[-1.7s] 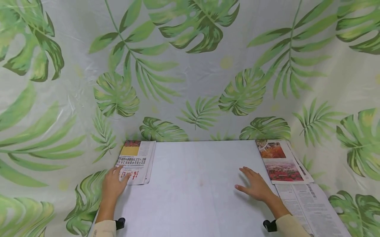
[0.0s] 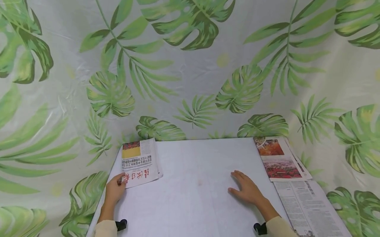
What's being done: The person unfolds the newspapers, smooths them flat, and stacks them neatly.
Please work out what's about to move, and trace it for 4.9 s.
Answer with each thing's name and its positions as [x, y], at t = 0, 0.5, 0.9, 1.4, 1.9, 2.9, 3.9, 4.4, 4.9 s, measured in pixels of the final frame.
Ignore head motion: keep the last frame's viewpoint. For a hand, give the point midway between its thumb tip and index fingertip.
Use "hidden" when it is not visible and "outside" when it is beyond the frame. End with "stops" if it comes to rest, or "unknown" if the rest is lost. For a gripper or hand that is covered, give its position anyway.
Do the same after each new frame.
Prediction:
newspaper with red Chinese masthead: [140, 162] [148, 162] [159, 164] [172, 166] [183, 169] [200, 173] stops
left hand: [128, 176] [138, 176] [147, 177] [160, 178] [170, 181] [186, 184] [186, 185] [197, 185] [214, 186]
right hand: [232, 180] [231, 181] [230, 180] [230, 181] [230, 180] [230, 183] [226, 186] [226, 186] [223, 187]

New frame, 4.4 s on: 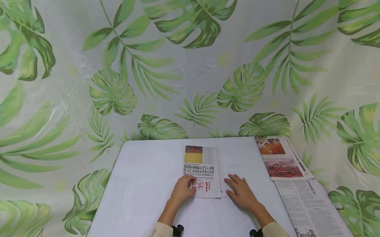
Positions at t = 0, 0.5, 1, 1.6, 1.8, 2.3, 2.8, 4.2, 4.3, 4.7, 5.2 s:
left hand: [198, 183] [215, 184] [221, 186] [221, 187] [221, 187] [219, 188] [216, 189] [209, 185] [209, 184] [205, 183] [200, 180]

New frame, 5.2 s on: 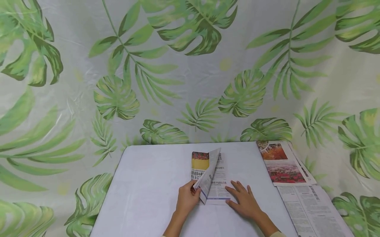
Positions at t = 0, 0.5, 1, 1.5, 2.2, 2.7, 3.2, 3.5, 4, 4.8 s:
newspaper with red Chinese masthead: [208, 177] [210, 178] [209, 178] [206, 179] [203, 179] [201, 179] [200, 180] [200, 181] stops
left hand: [202, 185] [196, 181] [187, 181] [180, 182] [174, 185] [170, 190] [164, 192] [164, 195] [164, 200] [168, 198]
right hand: [227, 192] [231, 193] [233, 194] [235, 196] unknown

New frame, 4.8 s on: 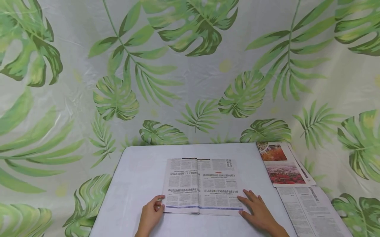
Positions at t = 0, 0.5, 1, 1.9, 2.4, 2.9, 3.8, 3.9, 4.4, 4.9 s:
newspaper with red Chinese masthead: [200, 185] [200, 187] [201, 192] [201, 193] [202, 193] [202, 193] [202, 194] [202, 194] [200, 199] [201, 198]
left hand: [168, 199] [165, 202] [166, 203] [170, 205] [171, 201] [171, 194] [167, 188] [165, 187] [161, 182] [160, 180]
right hand: [239, 202] [240, 205] [242, 210] [242, 209] [247, 202] [247, 197] [246, 190] [247, 190] [248, 186] [250, 183]

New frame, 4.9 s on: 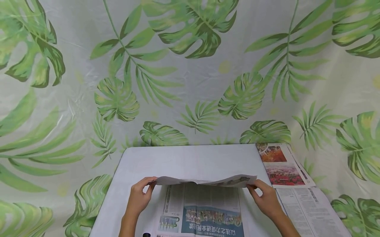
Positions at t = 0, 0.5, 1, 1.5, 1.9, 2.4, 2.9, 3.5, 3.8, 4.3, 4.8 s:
newspaper with red Chinese masthead: [201, 199] [200, 199] [200, 199] [200, 198] [201, 193] [201, 194] [202, 187] [202, 184] [202, 182] [202, 181] [203, 185]
left hand: [160, 180] [161, 175] [162, 170] [163, 170] [165, 171] [167, 173] [169, 174] [169, 175] stops
right hand: [249, 184] [247, 183] [244, 189] [241, 182] stops

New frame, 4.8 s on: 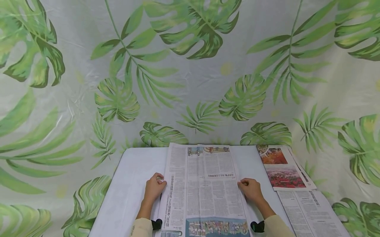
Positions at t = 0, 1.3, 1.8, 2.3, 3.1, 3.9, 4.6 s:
left hand: [167, 179] [170, 183] [170, 183] [176, 185] [212, 196] [230, 197] [227, 197]
right hand: [241, 183] [243, 199] [246, 208] [243, 205] [238, 203] [234, 204] [233, 201]

